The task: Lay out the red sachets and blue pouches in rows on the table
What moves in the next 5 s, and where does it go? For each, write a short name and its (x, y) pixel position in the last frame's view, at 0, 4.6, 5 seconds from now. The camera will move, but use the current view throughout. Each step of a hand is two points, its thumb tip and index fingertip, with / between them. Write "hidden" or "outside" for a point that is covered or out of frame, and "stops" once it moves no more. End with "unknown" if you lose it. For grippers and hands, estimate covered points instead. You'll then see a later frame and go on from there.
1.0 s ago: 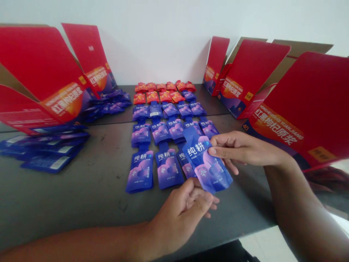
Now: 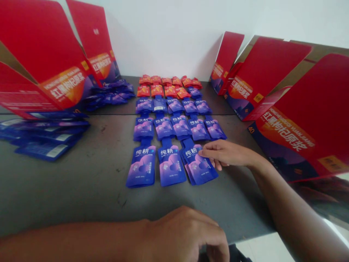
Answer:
blue pouch: hidden (185, 162) (214, 181)
left hand: outside (206, 170)/(224, 197) (198, 172)/(216, 198)
right hand: (197, 156)/(210, 161) (160, 121)/(143, 133) (220, 154)/(215, 158)

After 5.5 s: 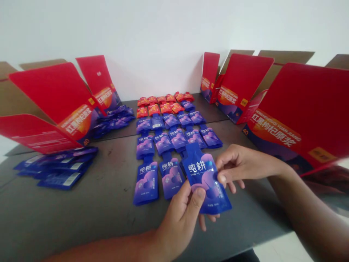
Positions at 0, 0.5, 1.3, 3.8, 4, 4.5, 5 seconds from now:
blue pouch: (204, 181) (206, 182) (222, 167) (219, 175) (219, 176) (219, 174) (218, 171)
left hand: (203, 189)/(209, 192) (205, 192)/(211, 193) outside outside outside outside outside
right hand: (222, 179)/(217, 182) (218, 178)/(227, 183) (225, 161)/(238, 166) (222, 170)/(233, 175) (221, 170)/(234, 174) (218, 173)/(231, 170) (217, 170)/(225, 171)

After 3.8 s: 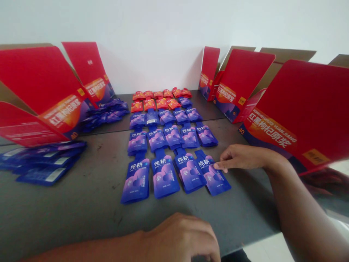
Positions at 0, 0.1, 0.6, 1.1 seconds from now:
right hand: (216, 170)/(227, 174) (215, 169)/(228, 174) (212, 173)/(225, 169) (211, 170)/(219, 170)

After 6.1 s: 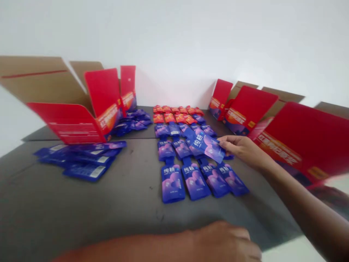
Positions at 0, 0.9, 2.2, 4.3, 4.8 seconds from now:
blue pouch: (207, 145) (252, 185) (251, 185) hidden hidden
right hand: (217, 142)/(216, 148) (267, 188)/(259, 188) (268, 191)/(264, 187) (100, 150)/(104, 149) (108, 143)/(114, 146)

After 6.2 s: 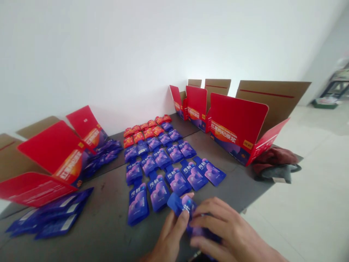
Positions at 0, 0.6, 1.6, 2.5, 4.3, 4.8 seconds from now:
blue pouch: (192, 217) (201, 229) (212, 169) (211, 169) hidden hidden
blue pouch: hidden hidden hidden hidden (53, 211) (58, 200)
left hand: (184, 212)/(188, 200) (185, 204)/(191, 199) (206, 236)/(209, 232) (211, 247)/(211, 236) unknown
right hand: (196, 238)/(191, 227) (205, 223)/(208, 232) (215, 164)/(210, 165) (214, 162)/(209, 163) (53, 216)/(72, 201) (61, 194)/(74, 192)

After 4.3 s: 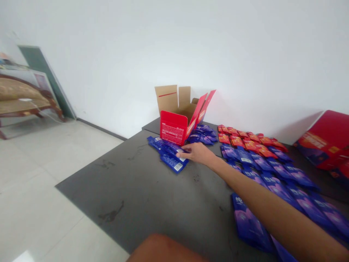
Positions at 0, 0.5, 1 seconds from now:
blue pouch: (174, 151) (180, 146) (304, 187)
right hand: (177, 155)/(181, 153) (185, 144)/(187, 149) (344, 187)/(320, 190)

